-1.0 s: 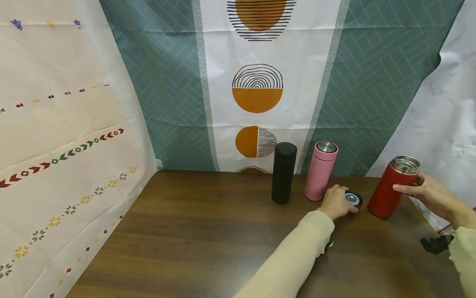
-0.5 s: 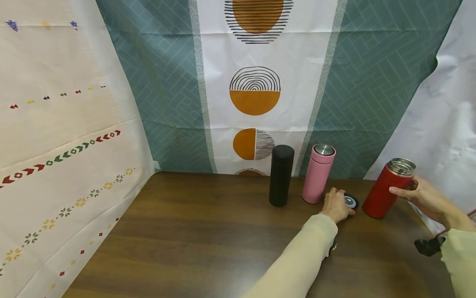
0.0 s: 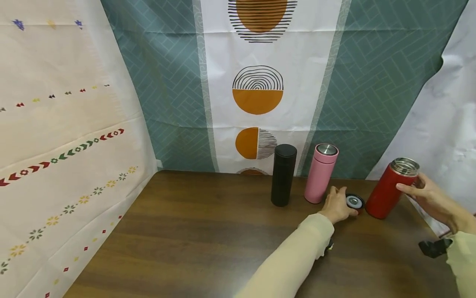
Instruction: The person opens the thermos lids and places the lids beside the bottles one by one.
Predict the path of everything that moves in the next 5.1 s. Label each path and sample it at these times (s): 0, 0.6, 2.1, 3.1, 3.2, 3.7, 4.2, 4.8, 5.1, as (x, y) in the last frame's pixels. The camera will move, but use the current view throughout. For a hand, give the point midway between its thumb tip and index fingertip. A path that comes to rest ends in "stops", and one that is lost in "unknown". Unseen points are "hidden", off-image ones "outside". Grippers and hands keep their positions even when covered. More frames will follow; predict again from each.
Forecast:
left hand: (351, 201) (352, 196) (309, 183) (269, 178) (268, 178) (266, 173) (271, 169) (277, 169) (280, 169)
right hand: (398, 174) (409, 157) (369, 171) (323, 180) (321, 180) (311, 176) (305, 171) (299, 164) (297, 162)

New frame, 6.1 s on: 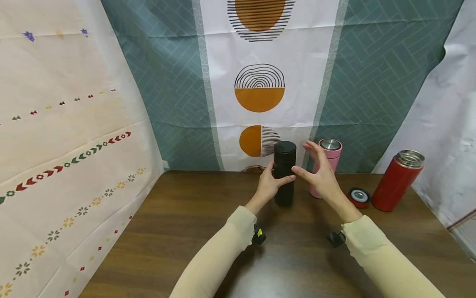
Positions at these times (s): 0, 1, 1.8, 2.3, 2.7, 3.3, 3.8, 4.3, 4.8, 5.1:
black thermos bottle: (284, 178) (267, 195) (269, 207) stops
black thermos lid: (285, 150) (270, 168) (271, 181) stops
left hand: (284, 168) (270, 189) (273, 199) stops
right hand: (299, 155) (269, 168) (266, 182) (263, 182) (263, 183) (263, 180) (263, 183) stops

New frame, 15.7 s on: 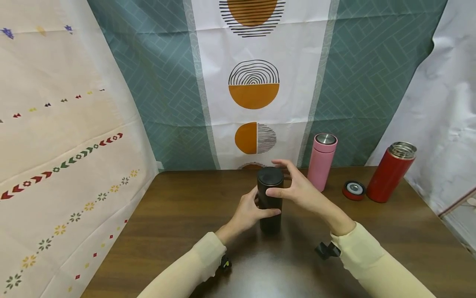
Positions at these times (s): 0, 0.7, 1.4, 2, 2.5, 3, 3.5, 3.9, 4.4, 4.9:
black thermos lid: (270, 178) (270, 178) (270, 178) (270, 177) (270, 178) (270, 178) (271, 176) (273, 173) (277, 171) (287, 170)
right hand: (267, 175) (266, 178) (267, 177) (265, 177) (265, 177) (266, 175) (264, 178) (267, 173) (271, 171) (280, 171)

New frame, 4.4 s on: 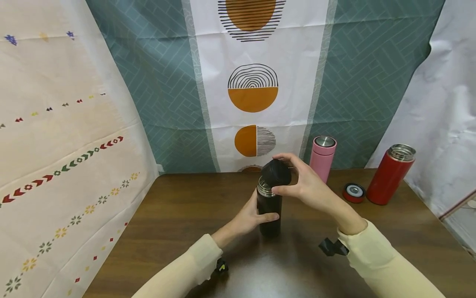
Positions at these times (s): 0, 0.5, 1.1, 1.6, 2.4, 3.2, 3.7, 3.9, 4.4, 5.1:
black thermos bottle: (269, 209) (269, 209) (258, 199) (252, 192) (217, 178) (182, 176) (183, 177) stops
black thermos lid: (276, 173) (285, 172) (290, 177) (289, 178) (265, 176) (229, 182) (214, 187) (212, 188) (210, 196) (210, 198)
left hand: (273, 197) (270, 199) (259, 190) (252, 185) (216, 171) (179, 169) (180, 171) (178, 173) (178, 175) (171, 171)
right hand: (270, 173) (278, 173) (285, 176) (281, 178) (259, 175) (223, 182) (210, 187) (208, 189) (206, 196) (208, 190)

